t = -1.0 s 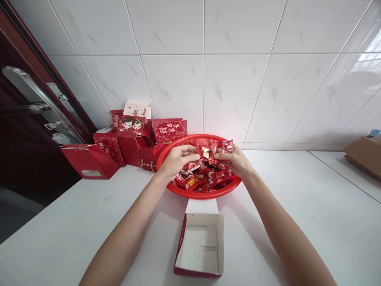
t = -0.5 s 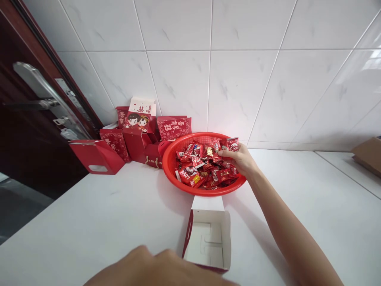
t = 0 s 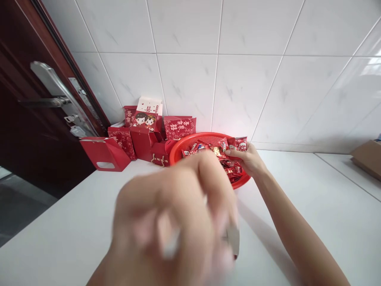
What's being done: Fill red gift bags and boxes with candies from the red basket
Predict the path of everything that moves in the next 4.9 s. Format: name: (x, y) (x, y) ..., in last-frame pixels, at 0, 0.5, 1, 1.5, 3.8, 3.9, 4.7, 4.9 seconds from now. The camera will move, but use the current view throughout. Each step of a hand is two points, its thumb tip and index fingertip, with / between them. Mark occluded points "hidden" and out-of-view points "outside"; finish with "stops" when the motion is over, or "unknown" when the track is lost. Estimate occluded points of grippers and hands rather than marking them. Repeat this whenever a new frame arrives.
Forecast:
small red gift box with gold lettering: (233, 241) (233, 241) (233, 241) (233, 241) (233, 241) (236, 245) (230, 246) (226, 244)
handful of red wrapped candies: (238, 145) (243, 159) (243, 161) (236, 169) (221, 224) (235, 231) (224, 238) (221, 243)
red candy packet: hidden hidden hidden hidden outside (212, 221) (200, 242) (197, 247)
left hand: (183, 211)/(182, 206) (226, 154)/(225, 158) (224, 152)/(216, 159) (227, 171)/(225, 173) outside (232, 229)/(237, 237) unknown
right hand: (224, 152)/(227, 148) (226, 165)/(230, 160) (236, 162)/(231, 160) (233, 182)/(228, 170) (232, 231)/(229, 239) (236, 210)/(225, 217) (235, 226)/(238, 228) (233, 249)/(235, 248)

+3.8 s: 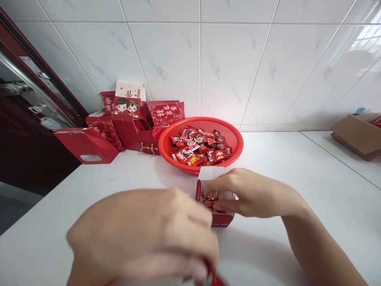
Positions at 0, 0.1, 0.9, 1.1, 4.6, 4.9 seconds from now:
small red gift box with gold lettering: (215, 205) (215, 209) (214, 214) (211, 214) (204, 208) (204, 206)
handful of red wrapped candies: (210, 199) (221, 203) (212, 211) (210, 216) (205, 206) hidden
red candy packet: (214, 276) (196, 194) (188, 216) (186, 221) hidden hidden
left hand: (204, 284)/outside (214, 198)/(219, 205) unknown
right hand: (219, 204)/(216, 210) (221, 185)/(211, 192) (222, 200)/(225, 201) (221, 219)/(223, 218) (217, 212)/(224, 207) (216, 216)/(223, 209)

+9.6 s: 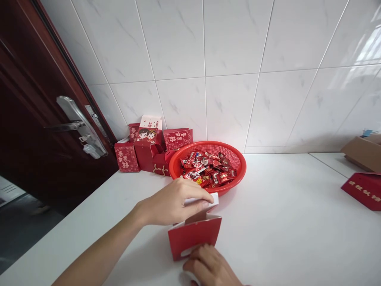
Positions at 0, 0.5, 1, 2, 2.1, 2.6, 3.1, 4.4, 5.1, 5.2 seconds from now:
red gift bag with oval window: (195, 233) (201, 225) (204, 230) (208, 237) stops
left hand: (208, 203)/(214, 208) (212, 197)/(215, 197) (196, 223)/(216, 194) (205, 181)/(209, 176) (205, 185)/(207, 178) (211, 189)/(207, 177) (210, 192)/(207, 181) (212, 181)/(207, 175) (209, 158)/(208, 160) (212, 160)/(211, 159)
right hand: (191, 276)/(185, 268) (214, 238)/(202, 228) (227, 216)/(227, 220) (224, 186)/(216, 172) (224, 186)/(218, 175) (222, 165)/(223, 162) (220, 166)/(222, 163) (220, 167)/(221, 164) (211, 159)/(212, 154) (211, 159)/(214, 156)

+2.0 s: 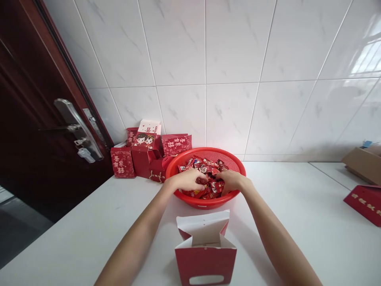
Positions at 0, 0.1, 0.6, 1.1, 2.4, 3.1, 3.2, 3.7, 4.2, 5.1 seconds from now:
left hand: (203, 190)/(208, 185) (203, 195)/(205, 187) (209, 199)/(206, 185) (209, 202)/(205, 190) (210, 190)/(205, 184) (208, 166)/(207, 167) (211, 168)/(210, 166) (216, 169)/(211, 160) (213, 175)/(215, 160) (212, 160)/(210, 159)
right hand: (223, 196)/(215, 181) (223, 196)/(217, 184) (221, 173)/(222, 170) (219, 174)/(221, 171) (219, 175)/(220, 172) (210, 167)/(211, 162) (210, 167)/(213, 163) (212, 165)/(215, 163) (211, 164)/(219, 163) (220, 155)/(223, 158)

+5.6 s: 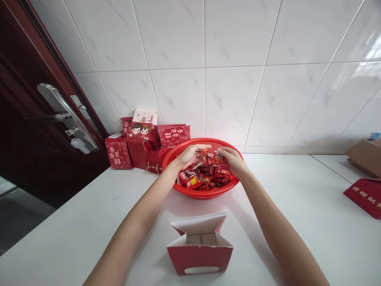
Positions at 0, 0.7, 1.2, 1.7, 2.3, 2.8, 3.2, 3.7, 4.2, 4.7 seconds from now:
bunch of red and orange wrapped candies: (211, 154) (217, 153) (227, 147) (229, 149) (221, 150) (223, 151) (221, 149) stops
left hand: (206, 148)/(212, 149) (213, 153)/(211, 148) (221, 186)/(228, 182) (211, 163)/(216, 161) (215, 149)/(217, 146) (217, 148)/(216, 148) (216, 147)/(212, 145) (214, 146)/(212, 141) (216, 149)/(215, 142) (216, 153)/(215, 145)
right hand: (215, 149)/(216, 151) (211, 154)/(214, 146) (225, 142)/(229, 138) (225, 144)/(231, 141) (215, 149)/(220, 145) (214, 151)/(220, 145) (214, 151)/(218, 145) (215, 150)/(222, 138) (217, 148)/(218, 146) (218, 149)/(221, 151)

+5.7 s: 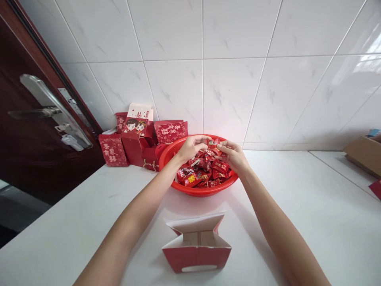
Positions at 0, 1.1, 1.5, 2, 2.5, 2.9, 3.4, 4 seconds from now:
left hand: (209, 146)/(212, 141) (212, 141)/(209, 139) (215, 147)/(210, 142) (204, 144)/(203, 142) (197, 162)/(196, 162) (192, 148)/(191, 145) (183, 150)/(194, 149) (190, 168)/(196, 166)
right hand: (217, 145)/(222, 148) (213, 148)/(218, 136) (212, 147)/(214, 142) (214, 146)/(215, 143) stops

